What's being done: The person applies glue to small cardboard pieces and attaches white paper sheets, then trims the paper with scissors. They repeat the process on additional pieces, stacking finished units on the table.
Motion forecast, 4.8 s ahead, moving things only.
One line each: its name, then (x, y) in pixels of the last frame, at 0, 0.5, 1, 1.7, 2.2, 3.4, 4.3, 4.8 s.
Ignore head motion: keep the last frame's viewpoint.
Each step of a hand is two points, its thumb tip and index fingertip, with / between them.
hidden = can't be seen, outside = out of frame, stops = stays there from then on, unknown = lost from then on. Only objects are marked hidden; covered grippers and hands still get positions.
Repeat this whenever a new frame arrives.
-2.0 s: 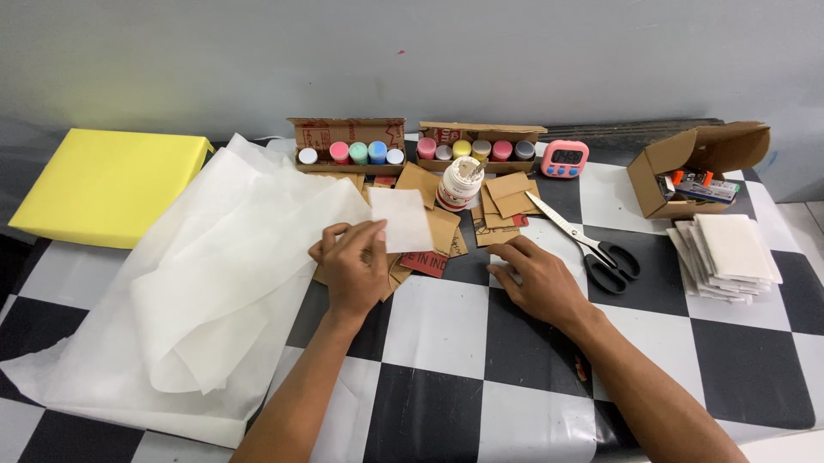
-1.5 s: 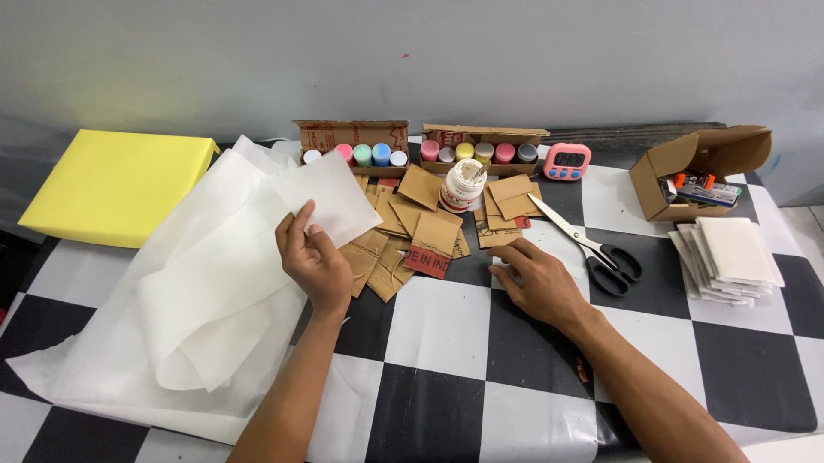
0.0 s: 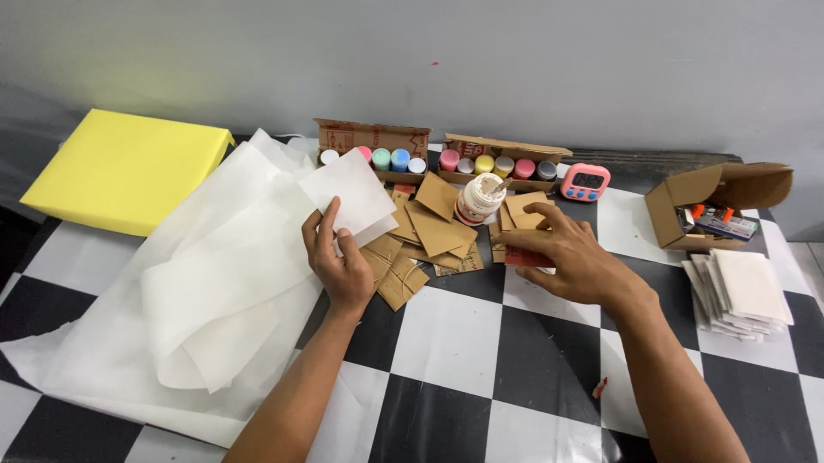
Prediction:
small white paper sheet: (348, 194) (347, 192) (340, 192) (374, 210) (417, 223) (456, 272) (471, 299) (478, 310)
plain brown cardboard piece: (436, 197) (436, 197) (434, 191) (435, 215) (426, 239) (456, 279) (470, 305) (480, 310)
cardboard piece with red printed tape: (528, 250) (547, 239) stops
left hand: (343, 233)/(339, 198) (340, 233)/(338, 200) (335, 233)/(332, 201) (358, 234)/(338, 202) (402, 245)/(409, 212) (439, 273)/(435, 273) (452, 297)/(446, 291) (459, 302)/(465, 297)
right hand: (520, 275)/(499, 239) (444, 261)/(445, 238) (407, 247)/(426, 218) (458, 220)/(469, 168) (444, 243)/(448, 223) (481, 277)/(475, 264) (497, 306)/(489, 298) (504, 304)/(499, 287)

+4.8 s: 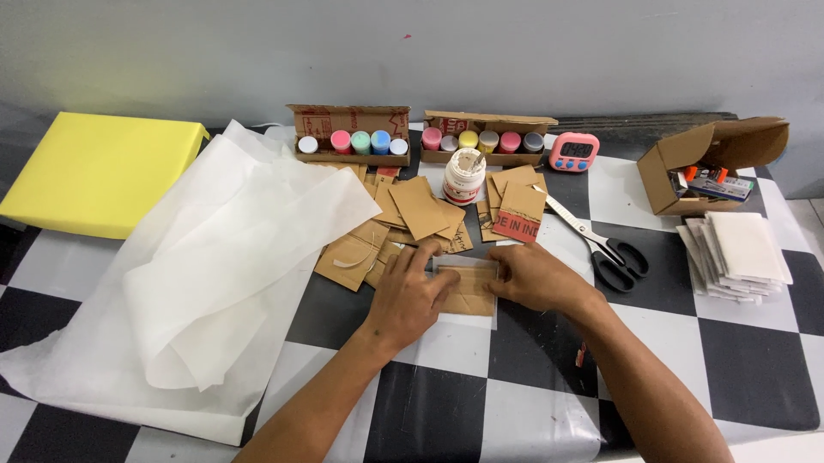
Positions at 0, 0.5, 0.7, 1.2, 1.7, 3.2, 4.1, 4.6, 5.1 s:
white glue applicator stick: (478, 159) (478, 159) (478, 159) (478, 159) (473, 158) (468, 158) (491, 223) (471, 248) (475, 251)
left hand: (446, 284)/(452, 278) (452, 295)/(448, 284) (453, 297)/(449, 284) (451, 306)/(448, 286) (453, 307)/(453, 283) (451, 306)/(450, 295) (447, 304)/(449, 297) (442, 304)/(443, 308) (437, 307)/(446, 307)
right hand: (492, 283)/(487, 266) (499, 246)/(483, 231) (498, 223)/(493, 213) (473, 209)/(466, 200) (471, 154)/(476, 150) (469, 151)/(468, 146) (520, 196)/(517, 194) (492, 223)/(489, 219) (497, 224)/(494, 224)

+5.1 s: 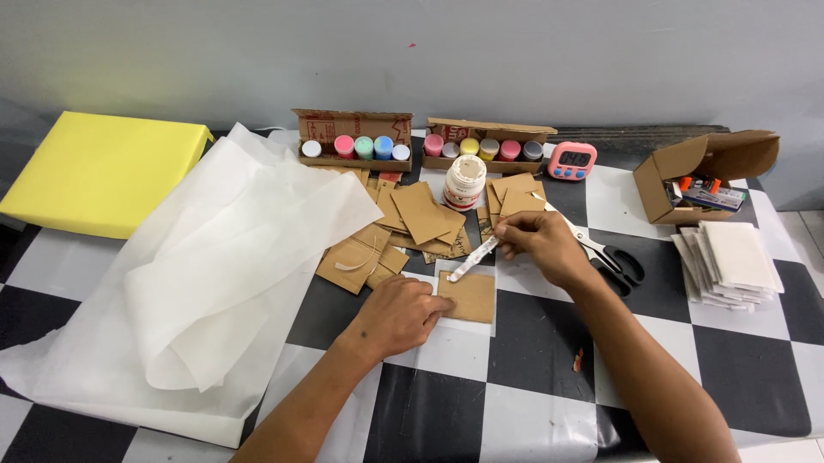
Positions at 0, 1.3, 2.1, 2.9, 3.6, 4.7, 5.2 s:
white glue applicator stick: (475, 257) (476, 165) (490, 160) stops
right hand: (498, 231)/(494, 231) (484, 157)/(479, 156) (511, 140)/(509, 141) (500, 149)/(496, 148) (503, 152)/(503, 154) (512, 154)/(513, 157) (517, 152)/(518, 157)

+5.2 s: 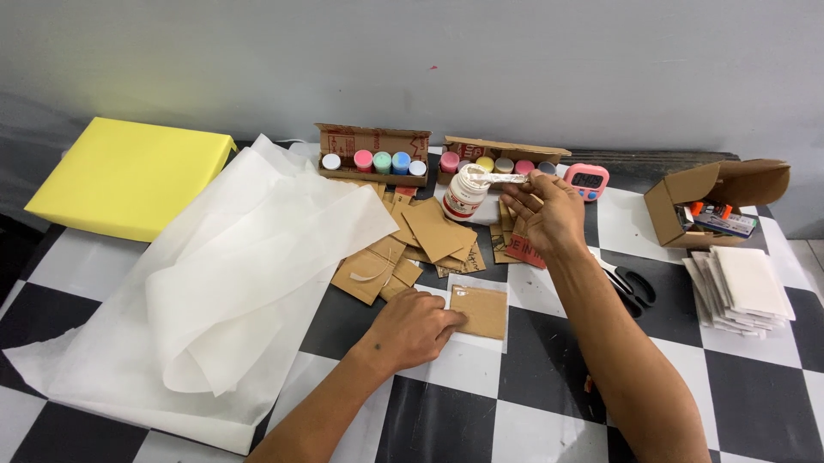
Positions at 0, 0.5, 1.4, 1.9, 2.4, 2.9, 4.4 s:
white glue applicator stick: (500, 179) (502, 176) (523, 229) (503, 281) (517, 285) (506, 279) (520, 277)
right hand: (531, 171)/(532, 176) (537, 170)/(542, 175) (558, 206)/(551, 204) (537, 270)/(528, 264) (546, 272)/(538, 270) (537, 269)/(529, 265) (557, 261)/(544, 255)

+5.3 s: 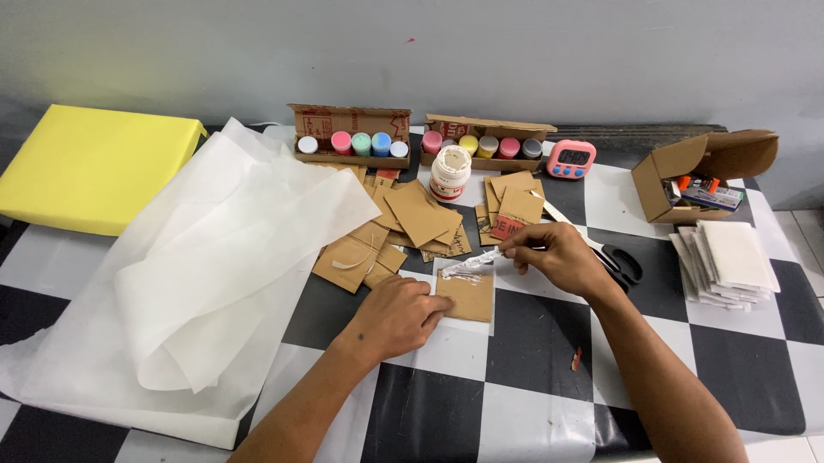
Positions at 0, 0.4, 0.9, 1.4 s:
white glue applicator stick: (475, 262) (508, 267) (503, 268) (504, 273)
right hand: (508, 254)/(499, 251) (541, 254)/(529, 251) (542, 261)/(535, 258) (540, 272)/(535, 270)

